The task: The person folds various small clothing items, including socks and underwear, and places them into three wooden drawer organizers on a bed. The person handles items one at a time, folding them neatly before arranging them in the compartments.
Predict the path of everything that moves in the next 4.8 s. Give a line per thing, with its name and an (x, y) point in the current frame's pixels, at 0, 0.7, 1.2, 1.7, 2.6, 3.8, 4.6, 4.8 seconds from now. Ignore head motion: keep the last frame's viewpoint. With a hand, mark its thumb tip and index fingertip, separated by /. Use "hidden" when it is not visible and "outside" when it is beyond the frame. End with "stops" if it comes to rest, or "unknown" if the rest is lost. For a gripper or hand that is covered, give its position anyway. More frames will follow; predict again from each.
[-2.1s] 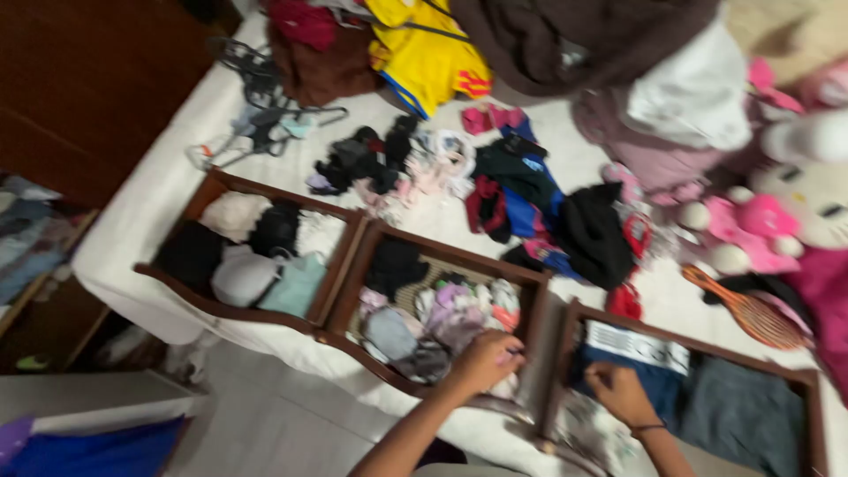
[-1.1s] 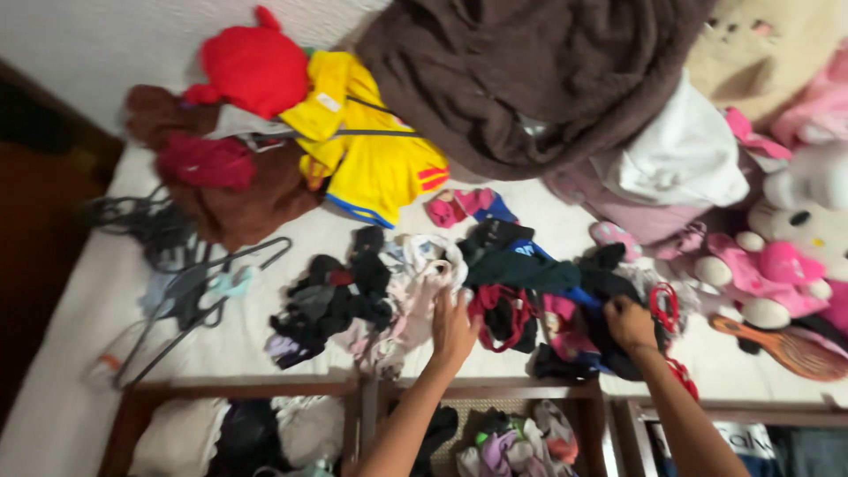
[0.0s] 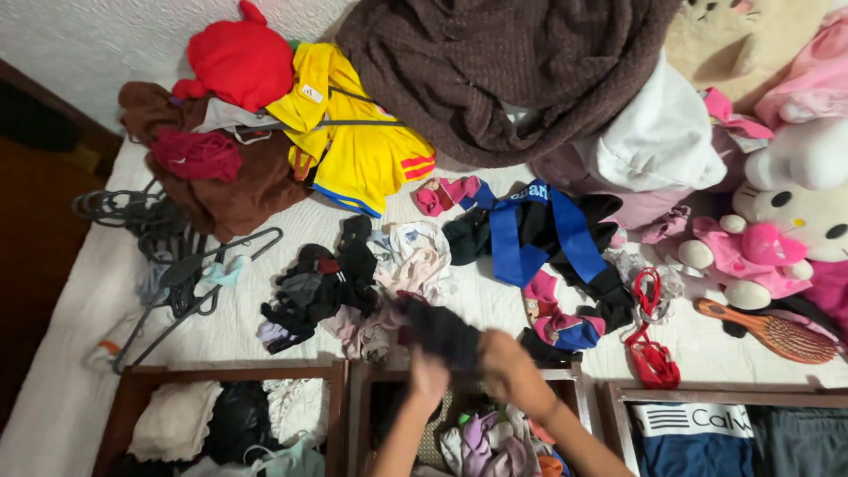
black underwear shorts: (444, 334) outside outside outside outside outside outside outside
dark red thong: (438, 319) (411, 322) stops
left hand: (431, 329)/(439, 329) (507, 429)/(520, 416) outside outside outside outside outside/(613, 475) outside
right hand: (486, 366)/(481, 367) outside/(568, 443) outside outside outside outside outside outside

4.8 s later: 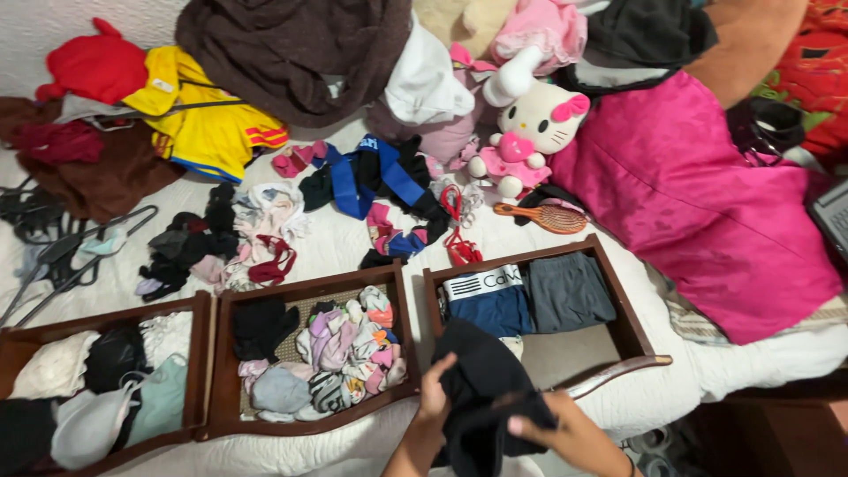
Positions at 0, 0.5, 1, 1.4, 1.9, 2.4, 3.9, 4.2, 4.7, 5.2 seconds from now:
black underwear shorts: (485, 391) (511, 368) (509, 358) (573, 318) (565, 288) (566, 298) (561, 290) stops
black sock: (543, 197) (543, 197) (543, 197) (543, 197) (543, 197) (541, 206) (440, 338) (350, 281) (321, 245) (321, 245)
pink patterned sock: (562, 204) (562, 204) (562, 204) (562, 204) (562, 204) (563, 214) (584, 292) (525, 277) (413, 276) (379, 293)
left hand: (452, 356)/(465, 350) (504, 389)/(497, 354) (470, 356)/(489, 344) (557, 314)/(547, 308) (575, 302)/(565, 273) (564, 306)/(561, 277) (440, 322)/(433, 313) (325, 263)/(332, 267) (399, 285)/(398, 276) (307, 316)/(315, 319)
right hand: (508, 424)/(496, 410) (525, 343)/(524, 361) (547, 336)/(552, 360) (609, 293)/(617, 303) (572, 286)/(574, 265) (565, 229)/(561, 211) (582, 256)/(575, 274) (539, 265)/(529, 261) (419, 275)/(417, 270) (392, 276)/(390, 283)

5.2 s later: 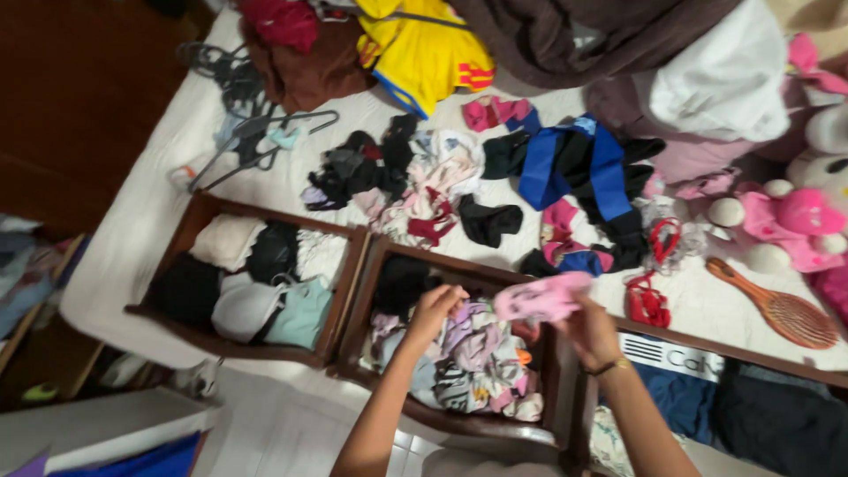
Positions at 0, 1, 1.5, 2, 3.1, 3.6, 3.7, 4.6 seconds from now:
pink patterned sock: (543, 298) (500, 347) (497, 369) (489, 287) (439, 221) (485, 288) (492, 295) (489, 338)
left hand: (459, 288)/(465, 292) (482, 352)/(479, 350) (457, 344)/(469, 373) (459, 279)/(489, 267) (439, 218)/(437, 240) (463, 308)/(461, 281) (443, 285)/(447, 292) (468, 336)/(479, 308)
right hand: (570, 291)/(564, 296) (513, 329)/(493, 339) (499, 324)/(487, 324) (514, 261)/(504, 266) (451, 208)/(450, 193) (492, 277)/(492, 288) (495, 290)/(496, 292) (510, 315)/(496, 321)

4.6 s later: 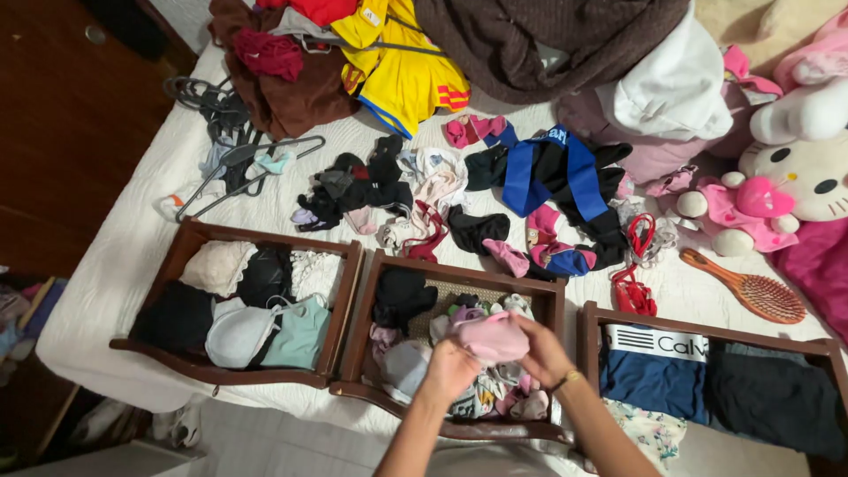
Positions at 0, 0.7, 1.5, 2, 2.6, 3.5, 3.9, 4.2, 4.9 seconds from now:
pale pink ribbed underwear: (436, 189) (436, 189) (436, 189) (436, 189) (424, 199) (440, 190) (449, 216) (549, 260) (569, 416)
pink patterned sock: (493, 339) (463, 293) (487, 262) (463, 151) (454, 147) stops
light pink ankle sock: (360, 220) (360, 220) (376, 212) (376, 191) stops
bunch of dark socks: (344, 183) (344, 183) (367, 172) (352, 148) stops
left hand: (474, 339)/(481, 310) (395, 279)/(463, 264) (353, 169)/(347, 167) (369, 181)/(363, 173) (440, 224)/(437, 213) (422, 181)/(423, 172) (433, 159)/(440, 162) (494, 248)/(495, 248) (585, 390)/(591, 369)
right hand: (510, 316)/(497, 323) (497, 261)/(468, 274) (510, 262)/(506, 264) (472, 143)/(473, 145) (459, 202)/(463, 207) (491, 188)/(495, 186) (463, 206)/(462, 208) (518, 237)/(526, 242) (646, 378)/(654, 408)

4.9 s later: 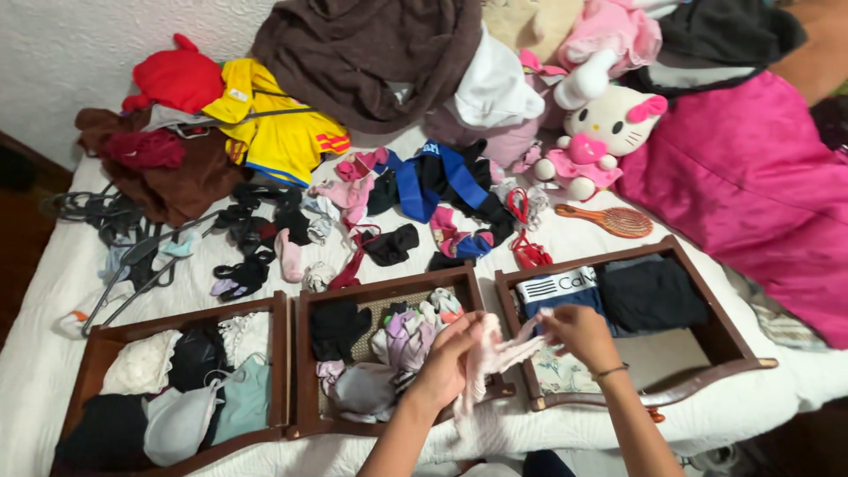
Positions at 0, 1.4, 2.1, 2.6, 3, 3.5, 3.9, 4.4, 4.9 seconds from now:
pale pink ribbed underwear: (488, 364) (604, 363) (609, 355) (601, 334) (606, 327) (577, 326) (566, 332) (580, 342) (596, 338)
left hand: (483, 331)/(488, 318) (624, 398)/(626, 372) (589, 345)/(571, 316) (591, 317)/(594, 337) (575, 337)/(539, 320) (564, 322)/(558, 317) (560, 329)/(551, 321) (575, 343)/(568, 330) (567, 333)/(549, 319)
right hand: (533, 313)/(547, 334) (591, 338)/(584, 346) (595, 345)/(571, 322) (587, 335)/(572, 310) (589, 301)/(592, 315) (592, 292)/(580, 289) (583, 333)/(573, 316) (585, 353)/(574, 339) (597, 331)/(585, 323)

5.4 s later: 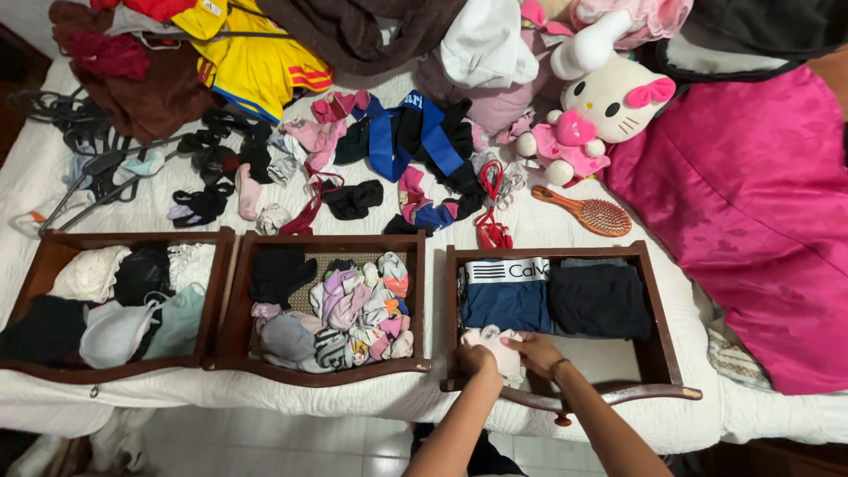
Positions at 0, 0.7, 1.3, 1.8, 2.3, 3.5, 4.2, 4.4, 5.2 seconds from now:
dark red thong: (306, 211) (306, 211) (306, 211) (304, 213) (331, 219) (371, 296) (390, 302) (418, 315) (432, 351)
pale pink ribbed underwear: (493, 351) (491, 348) (475, 352) (475, 352) (475, 352) (475, 352) (475, 352) (475, 352) hidden
left hand: (466, 349)/(468, 345) (486, 369)/(480, 358) (370, 314)/(372, 314) (304, 234)/(298, 233) (324, 232)/(334, 230) (382, 310)/(364, 265) (364, 270)/(374, 260) (426, 322)/(426, 317) (390, 320)/(429, 293)
right hand: (499, 338)/(502, 341) (499, 356)/(496, 356) (437, 310)/(446, 320) (343, 266)/(343, 270) (344, 229)/(338, 225) (391, 306)/(388, 290) (402, 328)/(400, 317) (416, 330)/(417, 308) (464, 378)/(464, 404)

